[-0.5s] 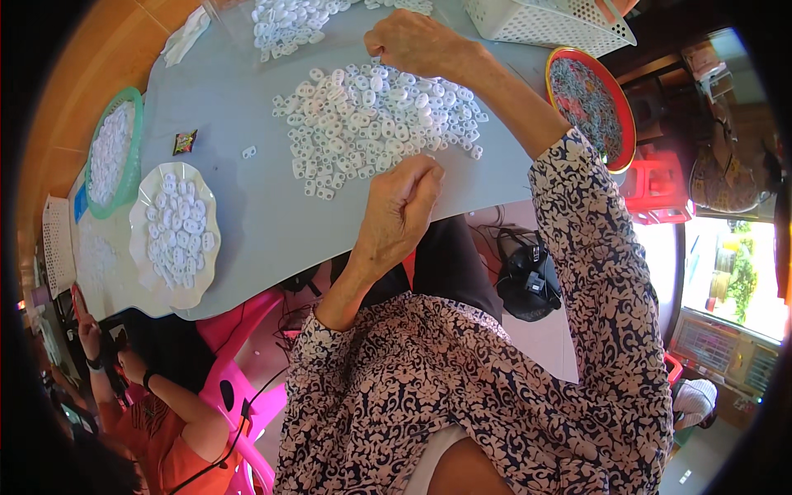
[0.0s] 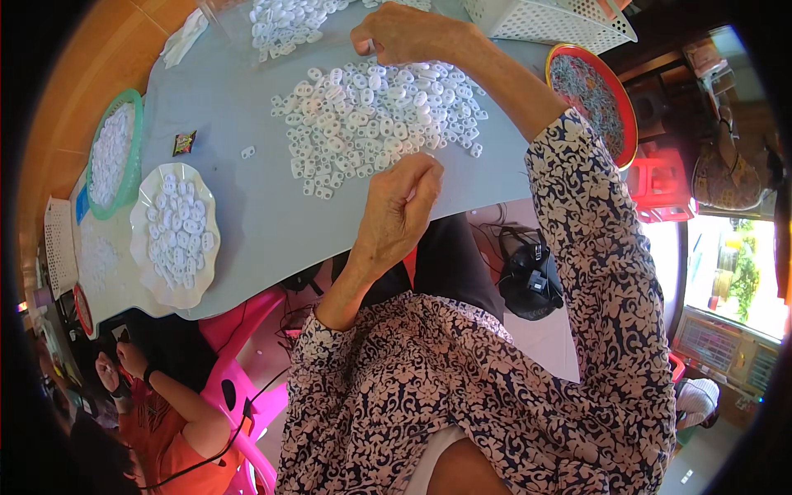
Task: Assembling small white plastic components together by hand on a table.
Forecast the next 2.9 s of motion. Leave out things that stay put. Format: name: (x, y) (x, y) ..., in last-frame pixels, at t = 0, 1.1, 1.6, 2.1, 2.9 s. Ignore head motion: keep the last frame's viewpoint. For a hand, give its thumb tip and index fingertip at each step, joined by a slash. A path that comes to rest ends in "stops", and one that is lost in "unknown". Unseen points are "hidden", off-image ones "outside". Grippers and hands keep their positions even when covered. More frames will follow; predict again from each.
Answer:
small white oval plastic piece: (369, 47) (405, 39) (405, 39) (405, 39) hidden
small white plastic component: hidden hidden (422, 126) (404, 137) (418, 154)
left hand: (433, 176)/(431, 183) (415, 131)/(418, 130) (423, 132)/(425, 128) (397, 142)/(404, 139) (411, 155)/(420, 154)
right hand: (381, 55)/(370, 52) (415, 98)/(408, 101) (430, 126)/(427, 120) (409, 96)/(412, 95) (444, 26)/(439, 22)

